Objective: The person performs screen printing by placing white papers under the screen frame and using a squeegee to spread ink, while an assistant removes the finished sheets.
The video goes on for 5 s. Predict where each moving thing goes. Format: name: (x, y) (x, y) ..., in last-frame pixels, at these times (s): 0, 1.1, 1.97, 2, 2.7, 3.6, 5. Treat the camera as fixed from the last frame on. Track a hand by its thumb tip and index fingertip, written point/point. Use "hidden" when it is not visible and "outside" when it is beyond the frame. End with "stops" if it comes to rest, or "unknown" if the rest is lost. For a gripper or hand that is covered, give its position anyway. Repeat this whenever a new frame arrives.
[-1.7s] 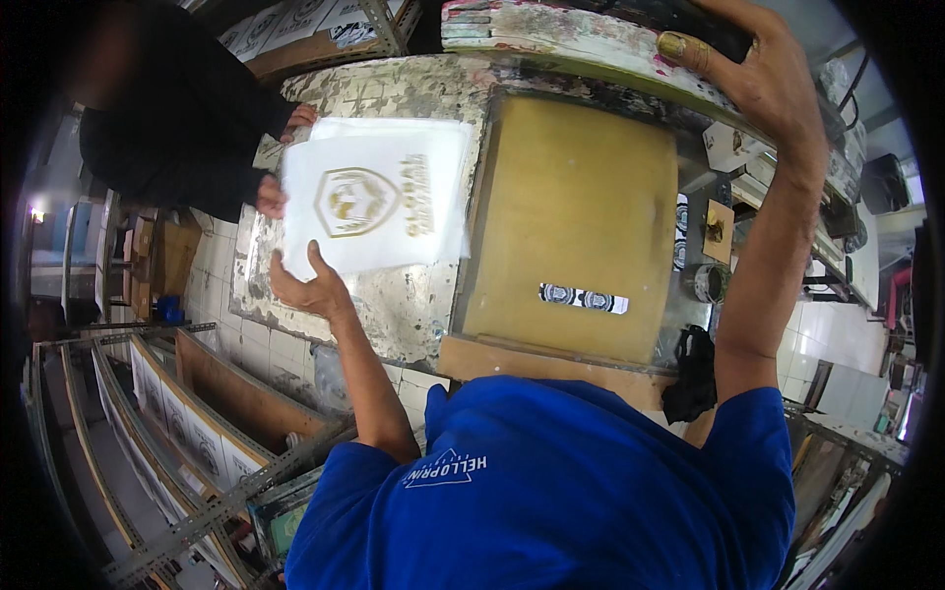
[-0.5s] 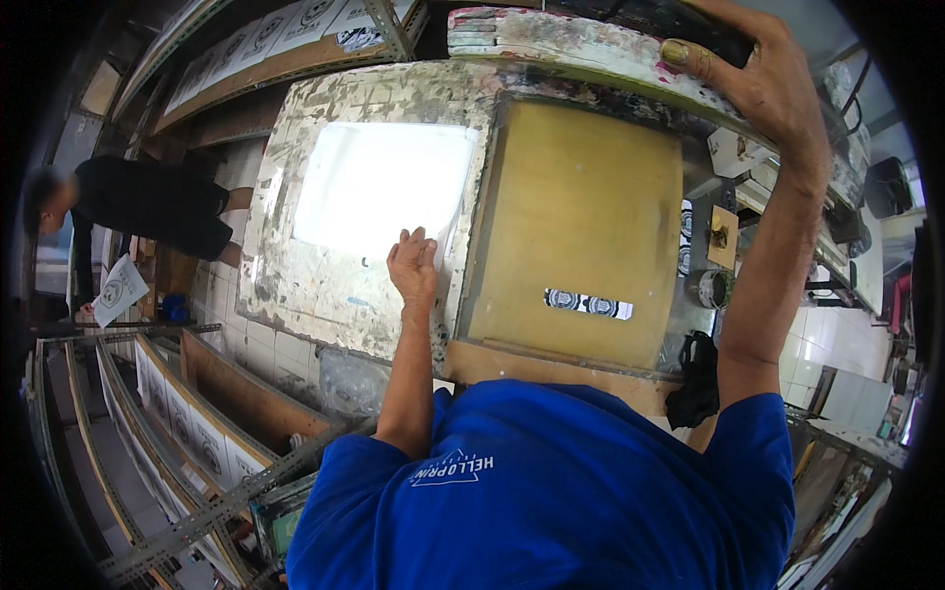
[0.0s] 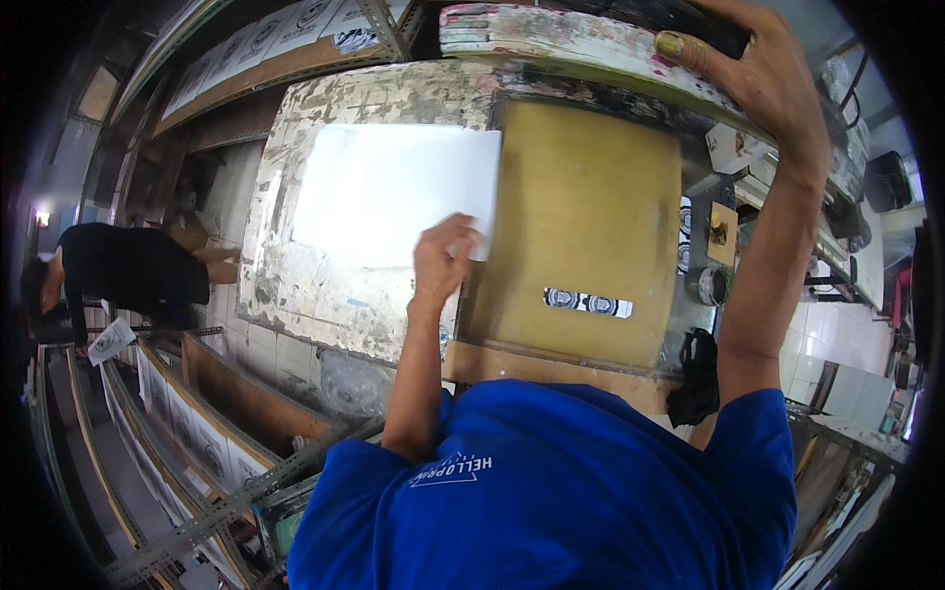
paint-stained screen printing frame: (635, 62) (666, 76) (625, 159) (624, 162) (597, 202) stops
black squeegee: (672, 15) hidden (636, 184) (642, 203) (609, 95) (606, 291) (611, 139)
white paper sheet: (413, 192) (592, 223) (603, 266) stops
left hand: (469, 237)/(468, 228) (610, 280)/(618, 250) (526, 266)/(442, 180) (525, 268)/(443, 190) (515, 324)/(477, 276) stops
right hand: (660, 51)/outside (649, 41)/(656, 2) (639, 201)/(646, 146) (637, 222)/(641, 171) (606, 99)/(592, 80) (604, 295)/(587, 274) (607, 144)/(594, 118)

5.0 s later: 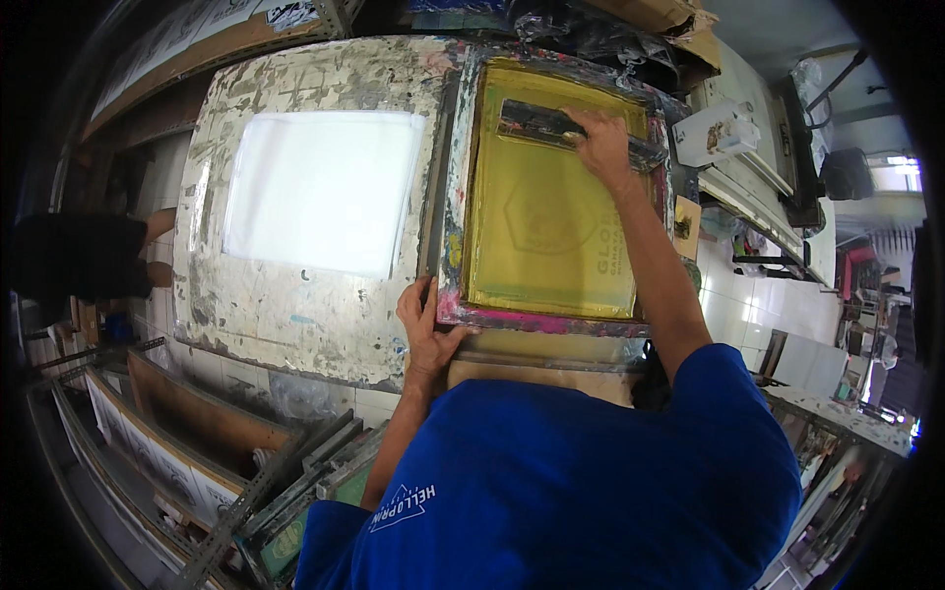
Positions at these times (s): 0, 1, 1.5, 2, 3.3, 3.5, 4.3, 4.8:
paint-stained screen printing frame: (558, 195) (645, 177) (692, 132) (683, 118) (646, 87) (635, 86) (683, 114) (678, 110)
black squeegee: (579, 130) (666, 196) (729, 86) (723, 77) (698, 49) (686, 48) hidden hidden
white paper sheet: (611, 317) (611, 317) (570, 229) (583, 234) (225, 498) (225, 498) hidden hidden
white paper sheet: hidden hidden hidden hidden (331, 185) (396, 204) (550, 214) (551, 222)
left hand: (476, 328)/(436, 279) (475, 229)/(385, 171) (476, 255)/(452, 240) (436, 224)/(402, 201) (361, 226)/(358, 220) (459, 252)/(449, 227) (572, 261)/(581, 230) (574, 275)/(583, 245)
right hand: (573, 135)/(561, 106) (632, 230)/(666, 148) (698, 93)/(705, 40) (691, 84)/(696, 35) (697, 90)/(711, 27) (689, 90)/(707, 31) (702, 78)/(705, 28) (697, 76)/(699, 33)

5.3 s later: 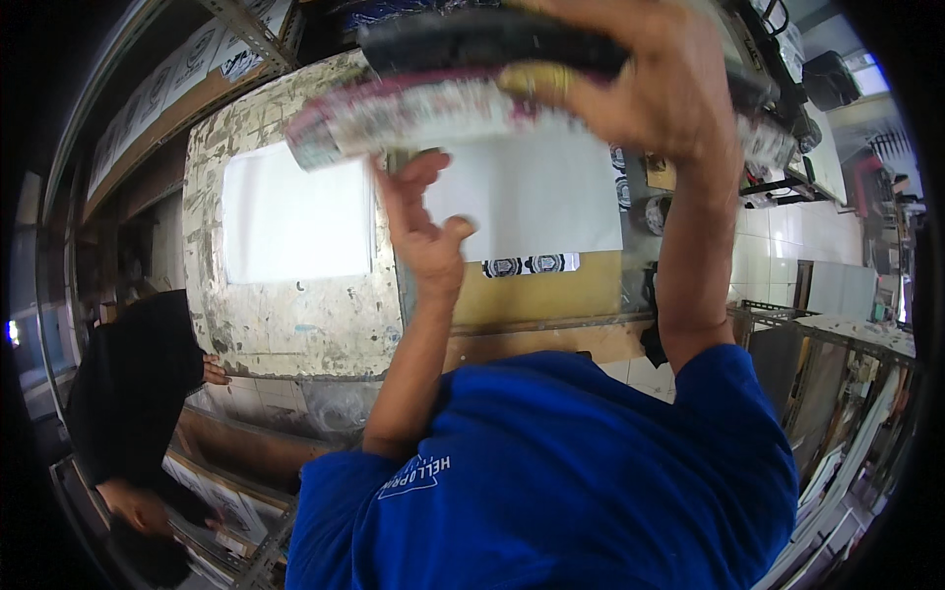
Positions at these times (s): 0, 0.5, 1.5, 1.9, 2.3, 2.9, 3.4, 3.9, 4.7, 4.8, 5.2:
paint-stained screen printing frame: (532, 100) (522, 154) (520, 155) (522, 152) (530, 131) (532, 21) (528, 20) (488, 10) (491, 6) (487, 4) (508, 12)
black squeegee: (546, 44) (541, 241) (518, 93) (540, 187) (567, 196) outside outside outside outside outside outside
white paper sheet: (517, 199) hidden hidden hidden hidden (521, 186) (484, 188) (287, 235) (181, 457) stops
white paper sheet: hidden hidden hidden hidden hidden hidden hidden hidden (296, 201) (311, 203) (459, 184)
left hand: (483, 213)/(390, 154) (458, 301)/(410, 262) (462, 305)/(416, 271) (459, 301)/(411, 268) (422, 247)/(348, 219) (451, 237)/(417, 217) (386, 211)/(353, 191) (253, 277)/(222, 289) (332, 225)/(329, 222) (376, 223)/(372, 217) (471, 225)/(464, 198)
right hand: (518, 87)/(530, 15) (522, 251)/(508, 219) (512, 97)/(493, 74) (532, 195)/(505, 172) (533, 239)/(531, 169) outside outside outside outside outside outside

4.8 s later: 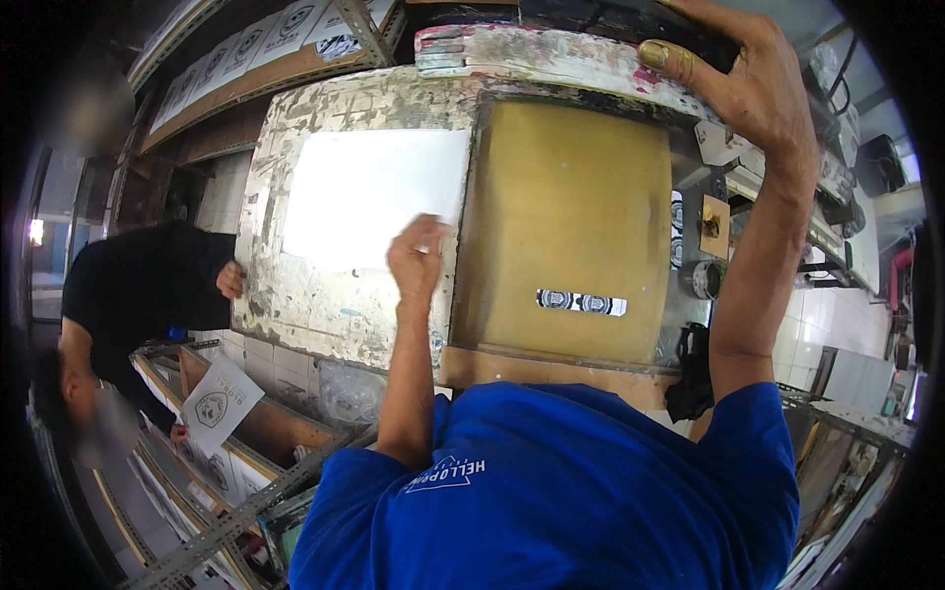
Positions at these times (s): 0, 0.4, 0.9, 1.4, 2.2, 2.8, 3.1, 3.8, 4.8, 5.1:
paint-stained screen printing frame: (605, 62) (624, 75) (650, 79) (646, 81) (598, 193) (587, 199) (585, 195) (595, 195) (653, 79) (653, 78)
black squeegee: (650, 21) (656, 34) hidden hidden (613, 264) (594, 224) (598, 146) (607, 240) hidden hidden
white paper sheet: (387, 198) (527, 212) (580, 217) (583, 225) hidden hidden hidden hidden (586, 223) (597, 219)
left hand: (445, 231)/(441, 225) (530, 254)/(529, 226) (601, 264)/(606, 235) (603, 279)/(610, 250) (506, 314)/(463, 258) (503, 324)/(473, 282) (504, 326)/(474, 283) (507, 323)/(465, 282) (515, 260)/(485, 230) (521, 236)/(499, 198)
right hand: (647, 56)/(658, 2) (645, 59)/outside (651, 49)/outside (648, 50)/(648, 8) (593, 272)/(588, 239) (584, 235)/(575, 194) (587, 158)/(577, 120) (597, 244)/(579, 218) (652, 50)/(662, 7) (653, 46)/(662, 7)

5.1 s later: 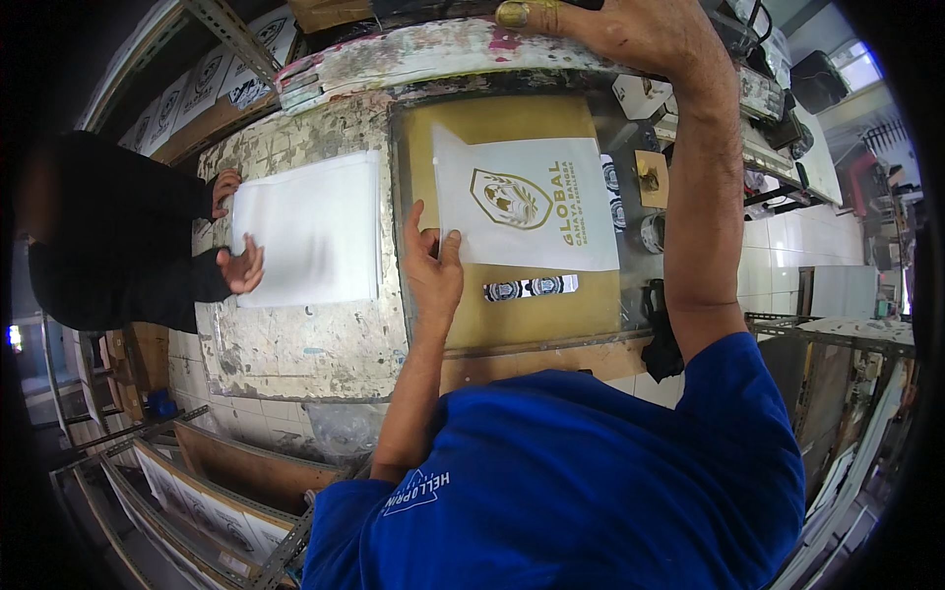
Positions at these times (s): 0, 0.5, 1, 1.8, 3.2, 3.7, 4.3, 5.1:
paint-stained screen printing frame: (529, 47) (490, 49) (480, 46) (482, 45) (519, 43) (524, 47) (520, 97) (514, 177)
black squeegee: hidden (530, 0) outside outside hidden hidden (542, 48) (533, 262)
white paper sheet: (524, 202) (408, 227) (254, 319) (254, 319) hidden hidden hidden hidden
white paper sheet: hidden hidden (311, 226) (307, 233) (506, 200) (518, 212) stops
left hand: (453, 238)/(422, 206) (311, 281)/(284, 273) (361, 272)/(338, 262) (352, 276)/(353, 276) (531, 247)/(534, 217) (545, 264)/(550, 233) (520, 239)/(471, 182) (467, 322)/(421, 291)
right hand: (518, 15)/outside (514, 21)/outside (521, 23)/outside (518, 21)/outside (510, 8)/outside (512, 13)/outside (526, 75)/(520, 11) (526, 279)/(502, 242)

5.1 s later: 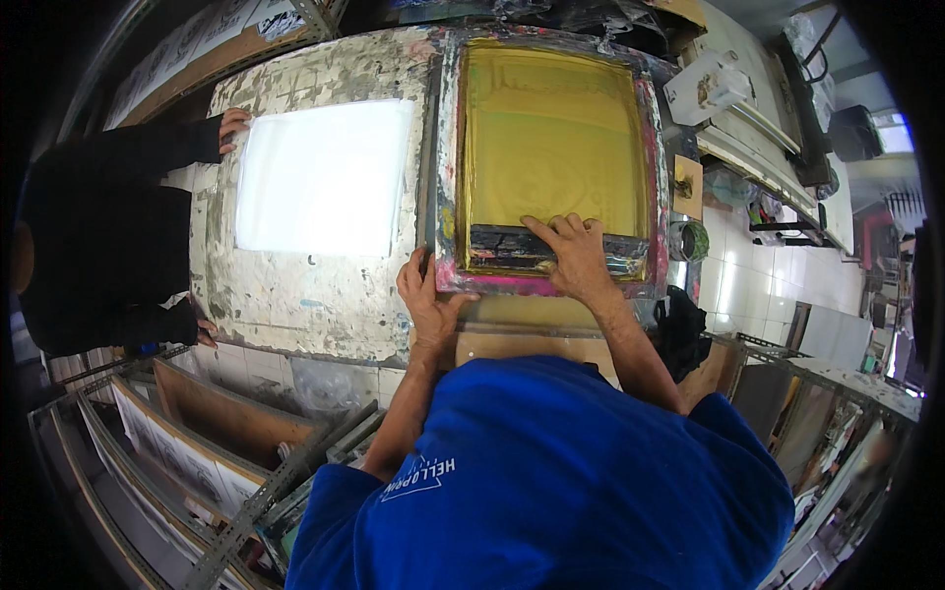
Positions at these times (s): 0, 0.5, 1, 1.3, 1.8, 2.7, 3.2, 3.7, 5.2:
paint-stained screen printing frame: (552, 155) (549, 159) (553, 156) (563, 153) (632, 132) (622, 67) (591, 33) (597, 25) (638, 41)
black squeegee: (558, 246) (561, 115) (567, 130) (586, 234) (667, 98) (671, 28) outside outside hidden
white paper sheet: (557, 195) (557, 195) (557, 195) (557, 195) (557, 195) (554, 205) (339, 225) (153, 342) hidden
white paper sheet: hidden hidden hidden hidden hidden hidden hidden (324, 175) (548, 189)
left hand: (478, 295)/(436, 255) (477, 300)/(435, 260) (477, 300)/(433, 262) (477, 289)/(424, 248) (440, 192)/(393, 169) (444, 196)/(423, 170) (280, 258)/(247, 262) (380, 231)/(367, 224) (583, 240)/(588, 205)
right hand: (547, 261)/(530, 220) (551, 128)/(538, 87) (558, 137)/(538, 111) (572, 240)/(553, 210) (606, 122)/(623, 42) (636, 40)/outside (641, 30)/outside (643, 16)/outside outside

